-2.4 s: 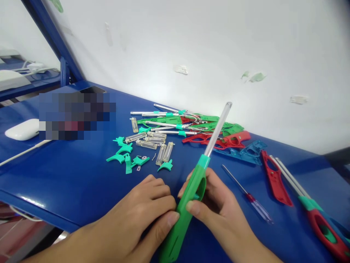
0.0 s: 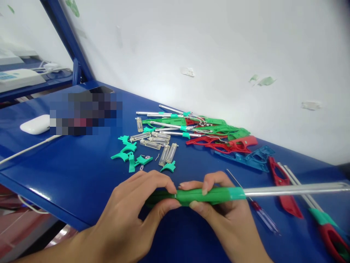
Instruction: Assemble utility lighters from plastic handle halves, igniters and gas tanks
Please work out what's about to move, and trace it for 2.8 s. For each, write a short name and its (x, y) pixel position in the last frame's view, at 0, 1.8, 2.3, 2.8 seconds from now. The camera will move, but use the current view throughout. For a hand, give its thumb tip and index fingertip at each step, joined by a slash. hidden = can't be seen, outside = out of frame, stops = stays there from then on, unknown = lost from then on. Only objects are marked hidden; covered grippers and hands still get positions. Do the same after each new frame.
green utility lighter: (213, 195) (215, 187) stops
left hand: (172, 191)/(174, 195) (187, 211)/(184, 191) unknown
right hand: (189, 199)/(204, 194) (217, 183)/(216, 182) (220, 183)/(214, 180) (218, 179)/(211, 178)

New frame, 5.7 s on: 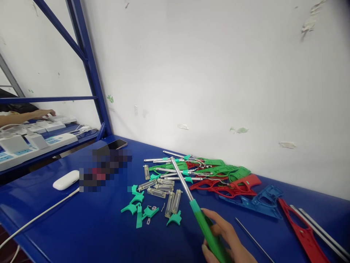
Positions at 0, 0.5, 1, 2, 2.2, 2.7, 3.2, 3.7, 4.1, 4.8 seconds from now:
green utility lighter: hidden hidden (190, 261) outside stops
purple-handled screwdriver: (257, 244) (257, 244) (257, 244) (251, 230) (243, 222) outside (280, 262) (277, 262) (277, 259) outside
small metal screw: (163, 207) hidden hidden hidden hidden (227, 246) (229, 243) (228, 241) (231, 239) (231, 255)

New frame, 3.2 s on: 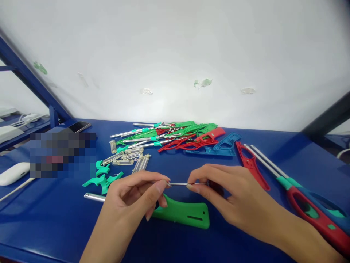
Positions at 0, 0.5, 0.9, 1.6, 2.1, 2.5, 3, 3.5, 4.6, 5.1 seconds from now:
purple-handled screwdriver: (209, 186) (206, 186) (207, 184) (226, 207) (218, 169) (215, 172) (212, 173) stops
small metal screw: (168, 184) (170, 183) (170, 181) (172, 195) (170, 190) (172, 192) stops
left hand: (168, 178)/(167, 186) (167, 176)/(167, 183) (169, 178)/(168, 183) (166, 190)/(172, 198) (166, 188)/(169, 190) (168, 189)/(168, 195) (168, 188)/(168, 193) (168, 188)/(170, 195) (166, 186)/(168, 192) (168, 187)/(170, 194)
right hand: (193, 183)/(191, 190) (192, 183)/(192, 188) (194, 182)/(191, 188) (217, 197)/(199, 213) (209, 169)/(203, 186) (205, 171)/(199, 184) (204, 173)/(197, 185) (203, 173)/(198, 187) (203, 175)/(198, 187) (205, 173)/(199, 185)

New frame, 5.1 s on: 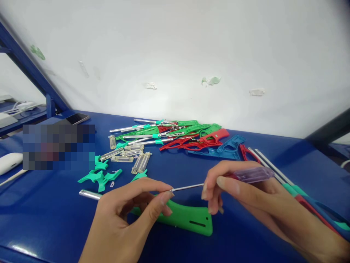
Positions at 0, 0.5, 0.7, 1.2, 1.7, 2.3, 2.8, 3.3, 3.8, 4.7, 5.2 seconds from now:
green utility lighter: (162, 218) (162, 218) (162, 218) (151, 207) stops
purple-handled screwdriver: (227, 179) (243, 176) (249, 186) (234, 203) (224, 203) (230, 205) (229, 209) (235, 208) (227, 207) (224, 202) (225, 207)
small metal screw: (171, 191) (188, 205) (201, 210) hidden hidden hidden hidden hidden hidden hidden hidden
left hand: (171, 190)/(172, 197) (185, 203)/(190, 214) (198, 210)/(206, 218) (199, 209)/(215, 215) (202, 211)/(214, 215) (199, 209)/(215, 214) (201, 209)/(217, 219) (200, 208)/(216, 215) (200, 208)/(211, 222) (199, 208)/(214, 215) (200, 208)/(215, 216)
right hand: (217, 179)/(208, 192) (222, 172)/(217, 192) (222, 181)/(219, 190) (210, 203)/(251, 233) (201, 208)/(226, 230) (225, 213)/(234, 200) (228, 214)/(227, 208) unknown

